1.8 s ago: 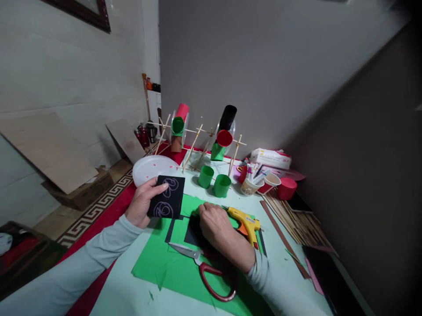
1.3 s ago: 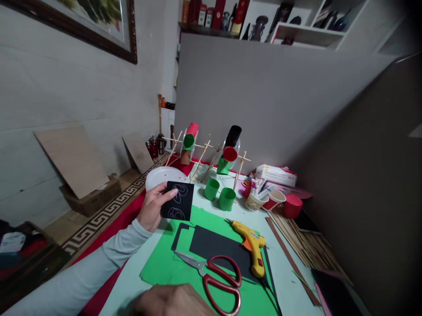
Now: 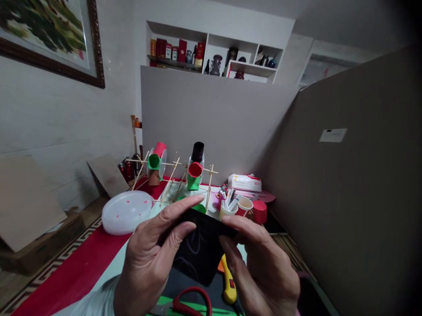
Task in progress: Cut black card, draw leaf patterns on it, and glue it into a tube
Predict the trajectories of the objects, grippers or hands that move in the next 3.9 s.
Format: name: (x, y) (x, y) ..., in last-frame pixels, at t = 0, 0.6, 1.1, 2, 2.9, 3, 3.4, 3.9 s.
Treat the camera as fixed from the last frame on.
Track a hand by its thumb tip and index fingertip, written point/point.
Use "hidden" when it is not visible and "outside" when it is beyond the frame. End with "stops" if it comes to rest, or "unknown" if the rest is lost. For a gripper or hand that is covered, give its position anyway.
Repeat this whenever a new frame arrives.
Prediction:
small black card with leaf drawings: (200, 247) (198, 244) (202, 249) (200, 257) (206, 240) (207, 241) (206, 241) (205, 217)
left hand: (194, 221)/(199, 198) (195, 213)/(202, 213) (199, 218)/(201, 222) (197, 218)/(194, 233) (194, 214)/(194, 207) (194, 215)/(196, 208) (196, 214)/(202, 208) (198, 207)/(192, 205)
right hand: (226, 240)/(224, 223) (220, 229)/(213, 220) (212, 235)/(212, 214) (210, 231)/(210, 238) (214, 223)/(214, 227) (214, 224)/(215, 227) (212, 223)/(213, 227) (212, 225)/(211, 229)

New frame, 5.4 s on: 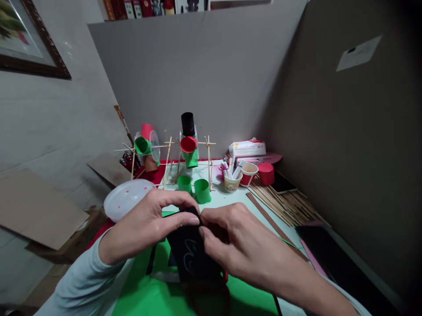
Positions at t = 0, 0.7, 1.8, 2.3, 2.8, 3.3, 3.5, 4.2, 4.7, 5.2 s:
small black card with leaf drawings: (193, 250) (195, 236) (199, 190) (196, 186) (197, 268) (198, 263) (196, 265) (149, 266) (153, 263) (159, 262)
red-handled scissors: (190, 291) (190, 291) (190, 291) (190, 291) (190, 291) (190, 291) (190, 291) (195, 275) (200, 260) (203, 265)
left hand: (201, 214)/(202, 220) (195, 207)/(186, 214) (190, 179)/(192, 190) (189, 185)/(190, 210) (190, 251)/(171, 274) (196, 242)/(196, 253) (191, 241)/(194, 248) (141, 241)/(139, 254) (148, 234)/(165, 226) (154, 234)/(165, 235)
right hand: (202, 232)/(219, 247) (206, 218)/(222, 230) (212, 183)/(222, 196) (207, 186)/(214, 201) (203, 231)/(210, 243) (206, 239)/(212, 250) (210, 235)/(213, 249) (212, 276)/(203, 257) (217, 294)/(206, 262) (215, 306)/(211, 281)

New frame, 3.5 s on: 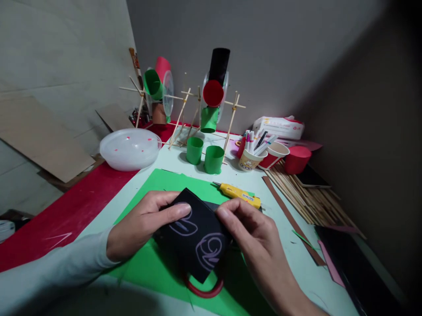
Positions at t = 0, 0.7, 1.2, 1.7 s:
small black card with leaf drawings: (196, 233) (134, 219) (140, 217) (150, 218)
red-handled scissors: (191, 283) (194, 243) (215, 233) (213, 241)
left hand: (195, 205)/(196, 214) (127, 185)/(123, 202) (140, 179)/(165, 177) (149, 184)/(163, 189)
right hand: (221, 205)/(220, 222) (209, 248)/(203, 226) (228, 285)/(208, 234) (222, 301)/(209, 255)

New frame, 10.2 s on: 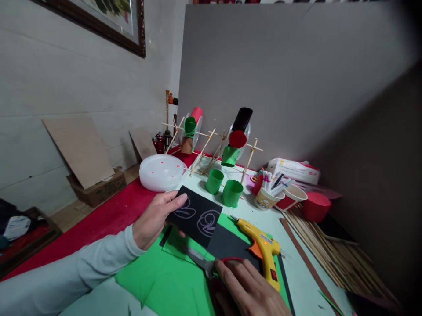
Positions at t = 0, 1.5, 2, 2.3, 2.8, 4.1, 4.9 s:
small black card with leaf drawings: (195, 216) (225, 241) (223, 277) (223, 281) (222, 275) (228, 274) (231, 258)
red-handled scissors: (213, 269) (209, 287) stops
left hand: (196, 198)/(195, 205) (209, 221)/(210, 229) (219, 249)/(206, 261) (222, 252)/(201, 262) (215, 239)/(207, 253) (198, 248)/(228, 255) (218, 256)/(216, 259)
right hand: (224, 281)/(211, 263) (242, 252)/(247, 255) (244, 259)/(239, 258) (247, 256)/(247, 262) (248, 253)/(248, 257) (247, 272)/(237, 260) (250, 279)/(235, 261)

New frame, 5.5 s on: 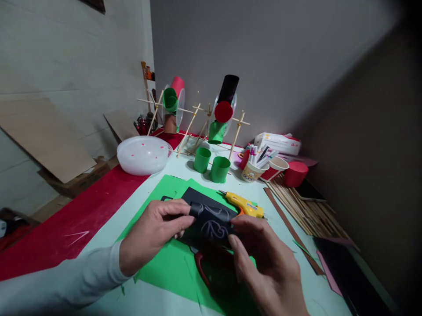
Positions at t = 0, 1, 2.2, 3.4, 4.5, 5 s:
small black card with leaf drawings: (210, 226) (212, 229) (218, 223) (210, 225) (197, 231) (214, 240)
left hand: (199, 221)/(197, 230) (200, 226)/(210, 220) (202, 225)/(202, 214) (196, 217)/(193, 223) (188, 230)/(185, 237) (199, 247)/(204, 264)
right hand: (230, 237)/(230, 227) (230, 232)/(226, 228) (231, 231)/(235, 236) (230, 233)/(233, 240) (232, 228)/(231, 227) (220, 252)/(212, 259)

